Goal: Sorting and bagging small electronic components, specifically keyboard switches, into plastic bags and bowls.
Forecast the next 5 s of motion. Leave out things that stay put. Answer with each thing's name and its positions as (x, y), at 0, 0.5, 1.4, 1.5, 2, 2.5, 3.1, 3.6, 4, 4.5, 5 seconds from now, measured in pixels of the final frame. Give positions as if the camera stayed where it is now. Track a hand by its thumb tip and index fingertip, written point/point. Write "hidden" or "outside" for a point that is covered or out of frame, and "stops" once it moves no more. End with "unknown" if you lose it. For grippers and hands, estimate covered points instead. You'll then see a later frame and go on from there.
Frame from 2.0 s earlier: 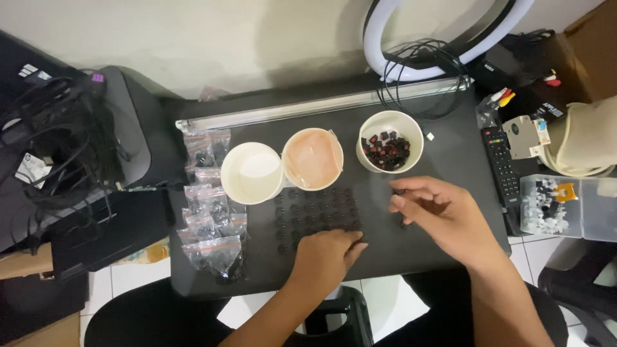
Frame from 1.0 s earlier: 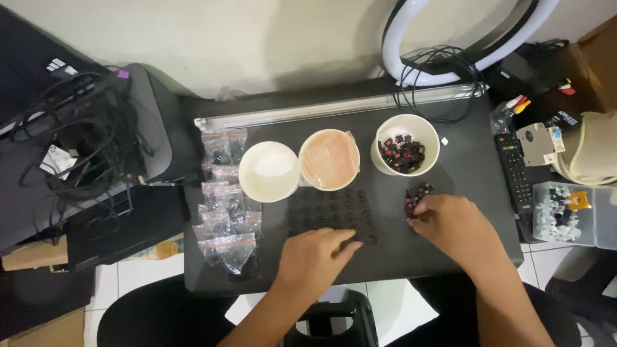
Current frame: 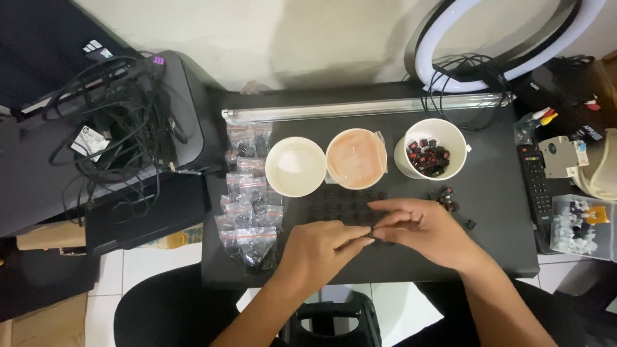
black keyboard switch: (372, 232) (369, 231) (397, 197) stops
black keyboard switch: hidden hidden hidden hidden (448, 200) (422, 211) (390, 215) (384, 220) (401, 209) (404, 204) (407, 205)
left hand: (368, 243)/(368, 229) (367, 240)/(365, 228) (402, 201)/(397, 194) (401, 202)/(396, 195) (400, 209)/(396, 199) (380, 237)/(377, 232) (377, 237)/(370, 216) (377, 229)/(375, 220) (398, 216)/(393, 209) (400, 211)/(396, 202) (397, 216)/(392, 207)
right hand: (378, 234)/(366, 207) (392, 231)/(379, 202) (455, 216)/(444, 201) (454, 217)/(441, 202) (454, 207)/(451, 198) (425, 214)/(425, 214) (392, 221)/(389, 212) (396, 224)/(386, 208) (440, 196)/(434, 187) (449, 210)/(442, 205) (435, 210)/(436, 202)

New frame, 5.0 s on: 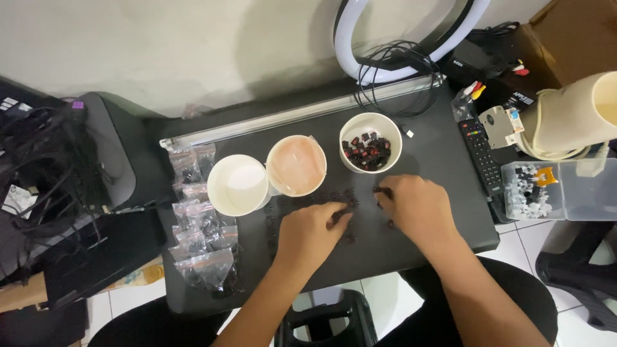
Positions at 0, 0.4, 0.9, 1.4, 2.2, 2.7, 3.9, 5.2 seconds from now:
black keyboard switch: (379, 193) (382, 191) (363, 207) (362, 220) (359, 214) (357, 214) hidden hidden
black keyboard switch: hidden hidden hidden hidden hidden hidden (355, 236) (361, 223)
left hand: (345, 216)/(341, 207) (328, 235)/(325, 229) (353, 225)/(348, 204) (361, 227)/(359, 213) (355, 220)/(354, 213) (356, 219)/(354, 213) (352, 242)/(347, 228) (360, 225)/(357, 221)
right hand: (384, 202)/(385, 194) (381, 203)/(372, 185) (370, 211)/(366, 204) (370, 223)/(361, 196) (382, 201)/(382, 189) (385, 203)/(382, 195) (363, 236)/(356, 219) (388, 203)/(386, 181)

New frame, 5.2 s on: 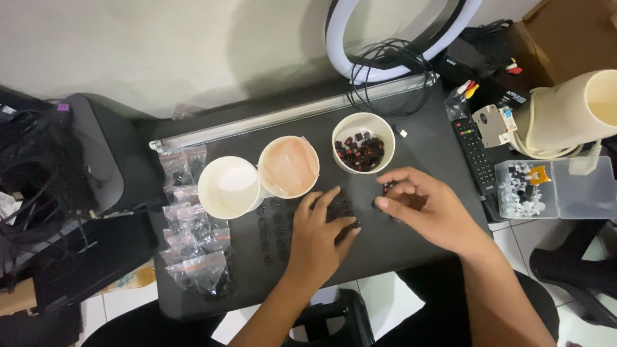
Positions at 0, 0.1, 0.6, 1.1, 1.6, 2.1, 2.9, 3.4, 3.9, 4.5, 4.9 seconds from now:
black keyboard switch: hidden hidden (380, 201) (375, 203) (364, 205) (351, 224) (360, 241) (359, 241) hidden hidden hidden
black keyboard switch: hidden hidden hidden hidden hidden hidden hidden (382, 207) (381, 207) (349, 210) (340, 222)
left hand: (355, 226)/(352, 222) (356, 227)/(353, 222) (355, 226)/(352, 222) (356, 228)/(353, 225) (348, 221)/(346, 215) (351, 228)/(343, 220) (357, 243)/(356, 235) (358, 244)/(356, 236) (356, 236)/(354, 231) (338, 226)/(331, 215) (338, 227)/(332, 217)
right hand: (382, 205)/(380, 182) (381, 205)/(379, 185) (386, 207)/(385, 200) (384, 209)/(380, 202) (371, 212)/(369, 204) (357, 222)/(352, 222) (375, 199)/(368, 199) (380, 195)/(375, 196) (383, 213)/(384, 209) (357, 215)/(345, 208) (348, 221)/(342, 202)

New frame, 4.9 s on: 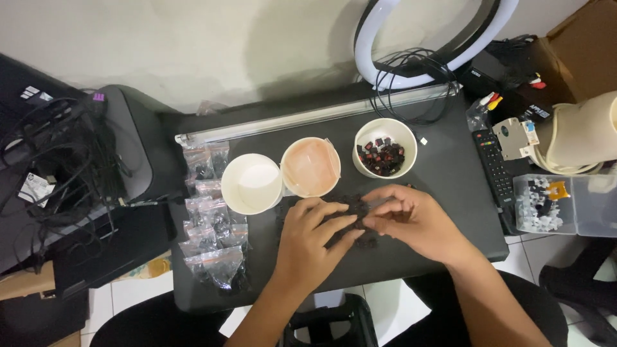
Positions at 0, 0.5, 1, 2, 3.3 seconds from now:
black keyboard switch: (361, 224) (377, 216) (388, 196) hidden (371, 199)
black keyboard switch: hidden hidden (413, 192) (405, 192) (338, 240)
left hand: (360, 228)/(354, 218) (378, 219)/(373, 211) (390, 198)/(385, 192) (383, 212)/(376, 199) (337, 247)/(332, 235)
right hand: (368, 224)/(362, 204) (396, 203)/(397, 195) (419, 189)/(421, 184) (411, 199)/(413, 190) (342, 240)/(335, 222)

